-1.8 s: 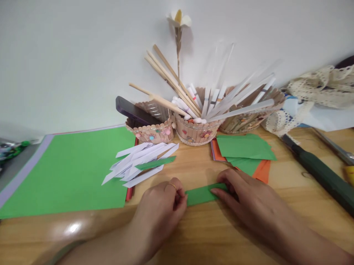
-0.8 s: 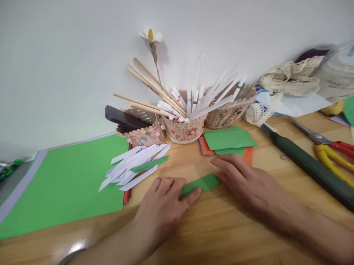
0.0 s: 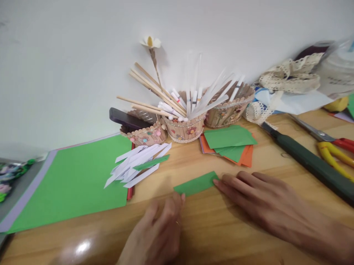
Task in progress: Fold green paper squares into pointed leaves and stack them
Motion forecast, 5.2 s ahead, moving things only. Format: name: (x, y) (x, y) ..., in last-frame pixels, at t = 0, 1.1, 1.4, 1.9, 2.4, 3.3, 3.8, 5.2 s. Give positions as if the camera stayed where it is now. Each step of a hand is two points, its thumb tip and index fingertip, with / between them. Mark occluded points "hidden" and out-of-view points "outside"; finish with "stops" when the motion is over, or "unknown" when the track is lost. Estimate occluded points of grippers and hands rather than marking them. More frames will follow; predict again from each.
small folded green paper: (196, 184) (198, 184) (198, 185) (196, 181) (187, 181) (191, 180) (191, 177) (201, 185)
left hand: (180, 220)/(182, 202) (176, 212)/(181, 196) (176, 206)/(181, 195) (170, 199)/(181, 188) (175, 202)/(189, 179) (182, 207)/(186, 200) (182, 213)/(185, 212) (177, 197)/(181, 188)
right hand: (238, 195)/(216, 185) (245, 194)/(225, 186) (219, 186)/(213, 176) (211, 179)/(207, 171) (197, 212)/(192, 203) (201, 200)/(201, 202) (197, 189)/(199, 196) (203, 208)/(192, 203)

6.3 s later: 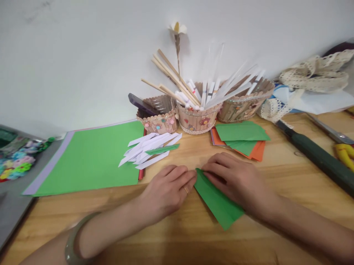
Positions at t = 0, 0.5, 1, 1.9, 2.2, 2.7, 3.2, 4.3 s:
small folded green paper: (219, 197) (217, 198) (217, 199) (218, 200) (219, 200) (222, 198) (219, 198) (205, 172)
left hand: (194, 184)/(199, 177) (194, 184)/(197, 177) (192, 185)/(197, 177) (197, 183)/(200, 178) (197, 183)/(198, 176) (191, 184)/(201, 179) (186, 183)/(201, 179) (197, 195)/(200, 194)
right hand: (207, 172)/(203, 172) (212, 180)/(200, 175) (210, 181)/(199, 177) (215, 180)/(197, 178) (214, 180)/(197, 175) (222, 180)/(203, 179) (236, 193)/(231, 202) (213, 184)/(210, 189)

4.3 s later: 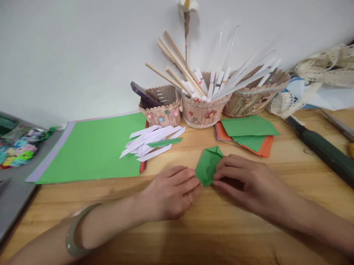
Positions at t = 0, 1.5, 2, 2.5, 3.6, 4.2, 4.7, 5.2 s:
small folded green paper: (209, 166) (211, 164) (214, 175) (223, 192) (222, 197) stops
left hand: (200, 189)/(203, 188) (199, 181)/(196, 181) (198, 181)/(197, 176) (198, 183)/(199, 182) (196, 185)/(205, 178) (203, 183)/(206, 177) (206, 184)/(204, 178) (199, 188)/(206, 178)
right hand: (217, 178)/(213, 184) (222, 189)/(213, 188) (215, 208)/(207, 196) (215, 168)/(213, 167) (225, 182)/(214, 181) (222, 178)/(209, 179) (225, 178)/(205, 174) (232, 181)/(226, 185)

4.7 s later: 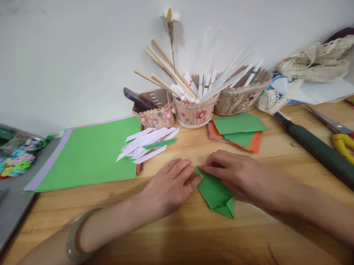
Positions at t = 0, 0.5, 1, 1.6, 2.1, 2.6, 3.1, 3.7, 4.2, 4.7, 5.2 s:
small folded green paper: (215, 191) (215, 193) (199, 175) (200, 168) (200, 165) stops
left hand: (199, 181)/(198, 176) (193, 186)/(201, 176) (184, 173)/(186, 169) (192, 177)/(191, 177) (189, 172)/(189, 179) (188, 169)/(189, 177) (188, 170)/(185, 177) (187, 169)/(185, 173) (187, 166)/(185, 171) (188, 168)/(184, 174) (186, 169)/(193, 172)
right hand: (218, 175)/(199, 172) (223, 177)/(219, 182) (224, 186)/(223, 183) (218, 169)/(217, 176) (218, 167)/(219, 176) (217, 164)/(219, 173) (216, 161)/(216, 172) (216, 161)/(216, 173) (216, 162)/(216, 171) (218, 163)/(217, 172) (226, 176)/(211, 171)

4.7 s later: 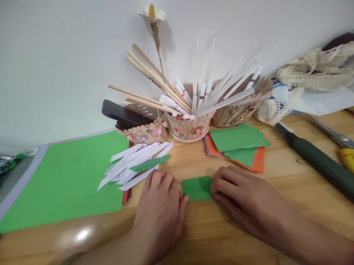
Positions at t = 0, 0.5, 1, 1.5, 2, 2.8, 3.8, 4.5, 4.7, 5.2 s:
small folded green paper: (196, 188) (199, 189) (197, 187) (197, 188) (197, 190) (198, 193) (203, 203) (199, 199) (199, 199) (198, 195)
left hand: (183, 192)/(179, 199) (180, 194)/(189, 198) (188, 203)/(201, 194) (182, 214)/(192, 201) (184, 206)/(178, 210) (178, 204)/(177, 204) (192, 218)/(191, 211) (185, 207)/(190, 209) (189, 209)/(188, 209) (184, 199)/(185, 207)
right hand: (217, 189)/(217, 199) (229, 209)/(210, 198) (231, 216)/(212, 203) (237, 219)/(210, 199) (244, 223)/(212, 204) (247, 231)/(218, 211) (229, 218)/(208, 198) (222, 205)/(213, 201) (220, 200)/(216, 204) (215, 192)/(217, 199)

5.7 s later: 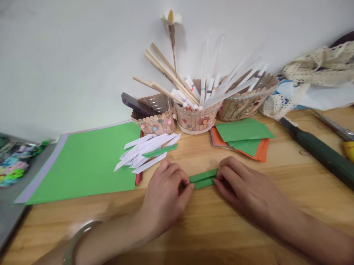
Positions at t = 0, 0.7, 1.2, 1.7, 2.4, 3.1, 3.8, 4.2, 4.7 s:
small folded green paper: (203, 180) (198, 181) (203, 179) (204, 179) (202, 182) (201, 179) (204, 181) (209, 185) (219, 187)
left hand: (189, 183)/(187, 189) (187, 181)/(193, 182) (187, 196)/(197, 187) (185, 197)/(195, 187) (193, 192)/(194, 189) (190, 178)/(188, 185) (192, 184)/(189, 184) (207, 190)/(210, 183) (210, 186)/(212, 198)
right hand: (218, 176)/(221, 183) (220, 190)/(203, 181) (231, 195)/(208, 182) (231, 193)/(211, 183) (220, 190)/(209, 185) (212, 173)/(217, 180) (218, 174)/(218, 178) (220, 180)/(219, 187) (233, 190)/(218, 194)

